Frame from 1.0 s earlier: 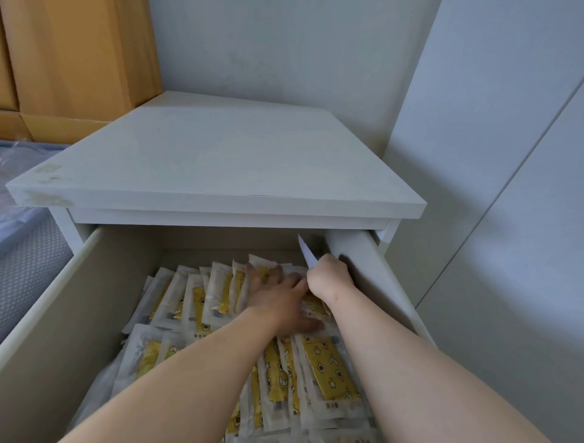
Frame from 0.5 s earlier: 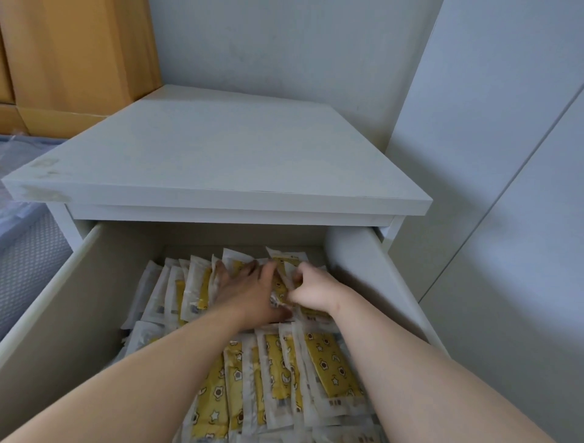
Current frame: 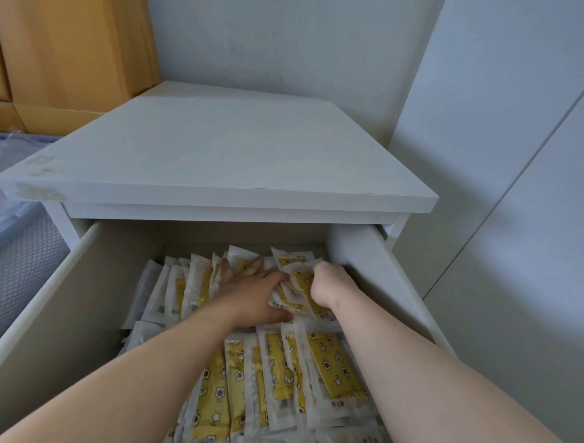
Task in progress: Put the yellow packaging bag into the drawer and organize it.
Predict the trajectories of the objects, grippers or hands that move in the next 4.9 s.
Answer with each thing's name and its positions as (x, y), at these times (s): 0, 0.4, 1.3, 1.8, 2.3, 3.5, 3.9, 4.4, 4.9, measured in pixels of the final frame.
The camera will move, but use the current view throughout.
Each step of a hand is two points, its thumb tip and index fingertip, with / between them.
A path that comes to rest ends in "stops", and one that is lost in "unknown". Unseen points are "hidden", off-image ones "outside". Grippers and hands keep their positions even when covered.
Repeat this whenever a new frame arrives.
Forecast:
bunch of yellow packaging bags: (294, 283) (293, 281) (290, 283) (284, 283) (282, 280) (277, 283) (282, 282) (284, 276) (279, 279)
left hand: (294, 311)/(291, 269) (297, 305)/(295, 270) (287, 263)/(279, 245) (285, 260)/(279, 242) (277, 278)/(268, 252) (275, 270)/(272, 247) (277, 275)/(279, 271) (273, 276)/(269, 269) (255, 260)/(263, 259)
right hand: (318, 282)/(313, 274) (323, 278)/(316, 271) (311, 282)/(309, 260) (287, 301)/(287, 258) (280, 307)/(292, 258) (300, 309)/(282, 264) (295, 312)/(289, 262) (297, 309)/(287, 260) (280, 285)/(281, 266)

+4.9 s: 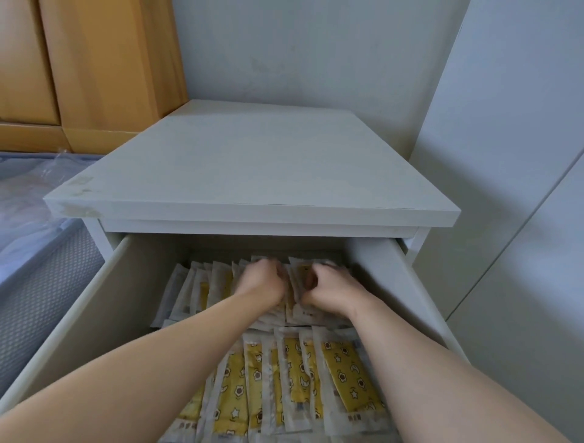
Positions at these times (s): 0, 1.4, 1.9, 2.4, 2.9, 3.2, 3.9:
white nightstand drawer: (260, 356) (260, 356) (264, 414) (258, 396) (262, 344) (265, 318) (265, 298)
bunch of yellow packaging bags: (296, 290) (286, 267) (286, 267) (286, 267) hidden hidden hidden
left hand: (273, 271)/(281, 270) (193, 323)/(214, 296) outside outside (243, 345)/(245, 193) (248, 271)/(246, 176) (220, 246)/(241, 185)
right hand: (297, 296)/(299, 277) (265, 349)/(283, 319) outside outside (318, 385)/(308, 251) (298, 269)/(302, 188) (322, 246)/(307, 200)

